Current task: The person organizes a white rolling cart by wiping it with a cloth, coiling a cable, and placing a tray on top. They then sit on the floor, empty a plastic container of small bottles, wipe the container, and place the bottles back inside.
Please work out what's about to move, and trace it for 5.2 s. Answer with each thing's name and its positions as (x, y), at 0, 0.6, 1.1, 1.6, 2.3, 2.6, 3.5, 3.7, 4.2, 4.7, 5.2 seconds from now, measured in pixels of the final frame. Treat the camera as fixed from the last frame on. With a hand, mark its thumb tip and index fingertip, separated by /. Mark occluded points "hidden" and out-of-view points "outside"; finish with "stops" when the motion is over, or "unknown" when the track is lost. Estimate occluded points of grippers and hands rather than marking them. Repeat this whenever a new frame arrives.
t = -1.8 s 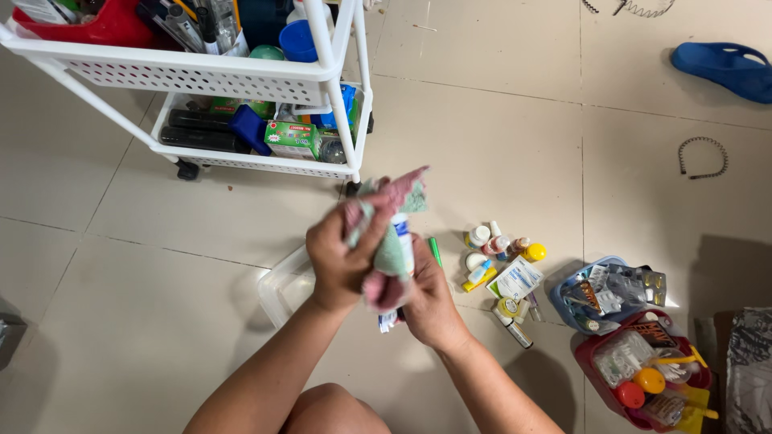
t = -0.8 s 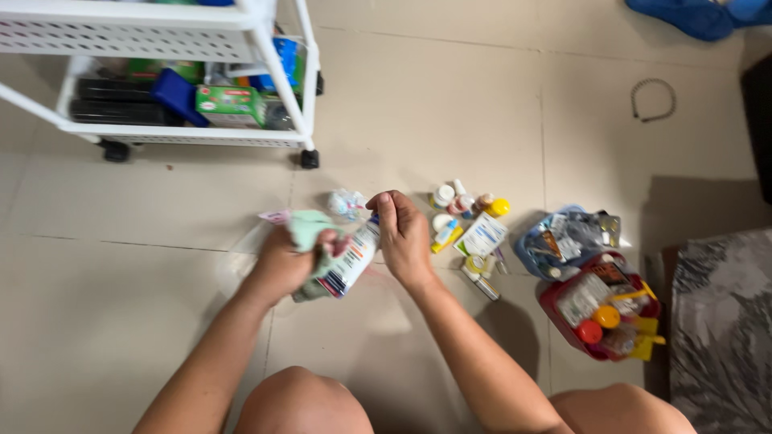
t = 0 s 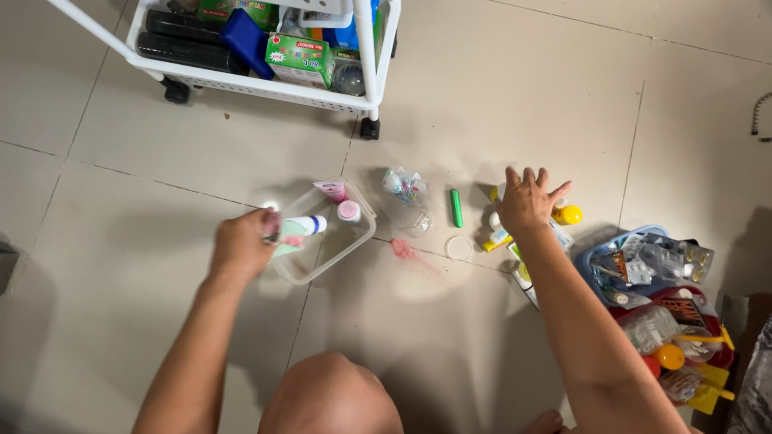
green and pink cloth: (280, 235) (299, 187) (420, 204) (409, 249) (519, 222) (517, 227) (484, 210) (407, 231) (277, 251) (297, 212) (379, 199)
white tube with dark blue band: (296, 227) (315, 196) (306, 196) stops
white-capped bottle with yellow label: (497, 193) (496, 185) (444, 183) (493, 233) hidden hidden hidden (452, 226) (294, 226) (307, 214) (296, 216)
small reddish bottle with clear cap: (543, 221) (543, 221) (543, 221) (543, 221) (543, 221) (543, 221) (543, 221) (543, 221) (531, 206) (525, 198) (478, 173)
left hand: (285, 230)/(273, 212) (302, 197)/(298, 174) (437, 231)/(426, 161) (467, 191)/(491, 157) (504, 203)/(506, 151) (509, 172)/(516, 177) (466, 130)/(480, 140) (431, 183)/(424, 173) (290, 232)/(278, 203) (297, 215)/(296, 196) (360, 199)/(350, 149)
right hand: (498, 201)/(508, 173) (501, 191)/(499, 179) (438, 192)/(444, 160) (531, 247)/(513, 182) (468, 247)/(479, 183) (476, 256)/(487, 187) (471, 254)/(484, 203) (443, 253)/(453, 202) (476, 199)/(494, 173) (519, 202)/(533, 191) (488, 181)/(494, 170)

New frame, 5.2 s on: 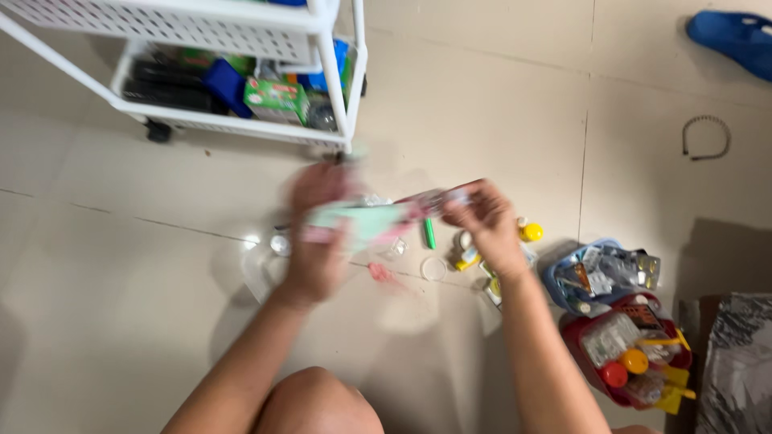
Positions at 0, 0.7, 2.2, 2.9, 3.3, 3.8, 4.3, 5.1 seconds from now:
green and pink cloth: (356, 221) (391, 249) (257, 251) (309, 213) (411, 224) (377, 263) (348, 255) (260, 300)
small reddish bottle with clear cap: (444, 199) (427, 216) (260, 246) (266, 254) stops
white and blue spray bottle: (491, 209) (491, 209) (491, 209) (439, 197) (427, 208) (405, 229) (422, 240) (281, 277)
left hand: (340, 221)/(330, 181) (399, 229)/(402, 225) (263, 252)/(254, 237) (280, 218)/(300, 196) (397, 202)/(398, 208) (375, 244)/(392, 244) (342, 244)/(348, 226) (273, 278)/(265, 269)
right hand: (452, 206)/(457, 196) (416, 230)/(422, 195) (487, 231)/(483, 218) (439, 215)/(443, 190) (388, 268)/(382, 252) (396, 250)/(393, 223) (399, 250)/(396, 233) (521, 226)/(540, 200)

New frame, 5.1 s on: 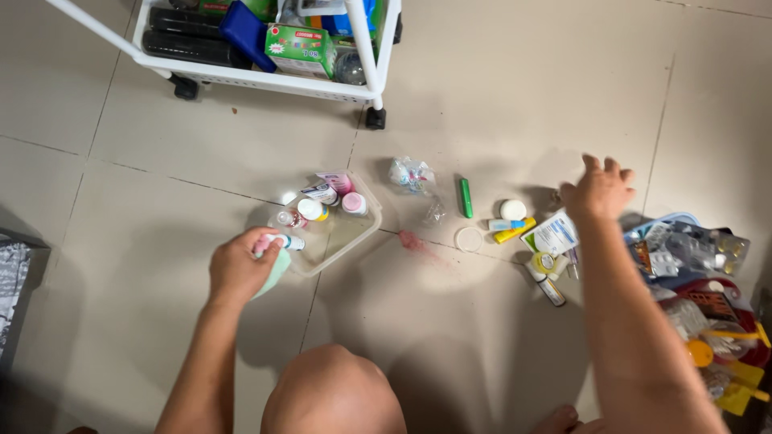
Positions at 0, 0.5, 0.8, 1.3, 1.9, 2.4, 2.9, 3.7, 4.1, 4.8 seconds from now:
green and pink cloth: (270, 262) (271, 229) (256, 223) (387, 235) (320, 218) (367, 243) (277, 232) (311, 220) (374, 228) (334, 237)
white and blue spray bottle: (282, 242) (278, 221) (277, 229) stops
brown bottle with white cap: (554, 180) (552, 176) (494, 167) (424, 212) (399, 219) (402, 210) (299, 224) stops
yellow bottle: (577, 196) (577, 196) (577, 196) (577, 196) (577, 196) (577, 196) (577, 196) (496, 169) (404, 222) (356, 257)
left hand: (282, 240)/(275, 231) (276, 229)/(269, 220) (262, 218)/(252, 205) (375, 214)/(382, 192) (308, 175)/(355, 162) (385, 212)/(366, 213) (288, 216)/(271, 211) (302, 209)/(295, 189) (385, 188)/(395, 183) (332, 241)/(335, 211)
right hand: (559, 187)/(584, 156) (549, 176)/(560, 174) (491, 168)/(501, 158) (394, 228)/(394, 208) (404, 222)/(393, 218) (395, 238)/(403, 197) (550, 187)/(567, 161) (518, 174)/(512, 157) (403, 243)/(399, 205) (350, 271)/(357, 259)

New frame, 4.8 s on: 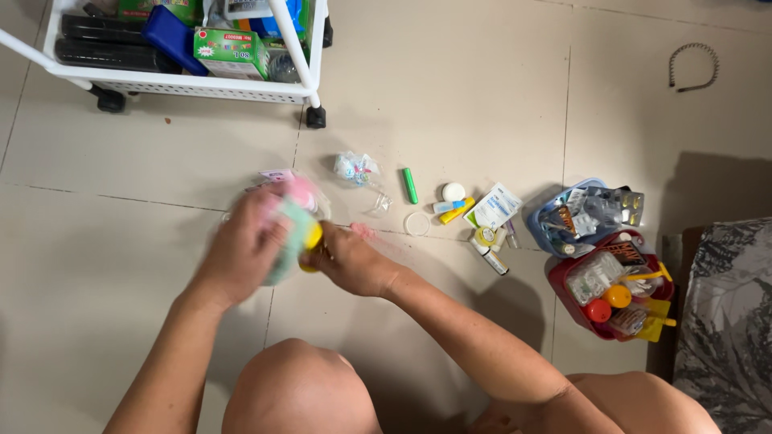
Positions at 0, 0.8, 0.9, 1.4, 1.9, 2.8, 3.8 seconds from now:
green and pink cloth: (287, 223) (262, 235) (271, 236) (293, 199) (314, 225) (283, 233) (292, 202)
yellow bottle: (311, 241) (264, 223) (266, 224) (260, 226) (251, 230) hidden hidden
small light blue tube: (449, 206) (448, 192) (448, 190) (373, 180) (334, 209) hidden hidden
slim yellow tube: (456, 211) (456, 211) (456, 211) (456, 211) (456, 211) (456, 211) (425, 184)
left hand: (284, 226)/(286, 197) (257, 248)/(254, 227) (262, 248)/(262, 229) (292, 205)/(283, 178) (316, 193)/(320, 190) (293, 219)/(293, 209) (278, 205)/(287, 194)
right hand: (307, 257)/(314, 245) (459, 199)/(461, 184) (460, 198)/(463, 187) (390, 192)/(389, 182) (335, 222)/(330, 213) (379, 214)/(388, 189) (419, 192)/(423, 181)

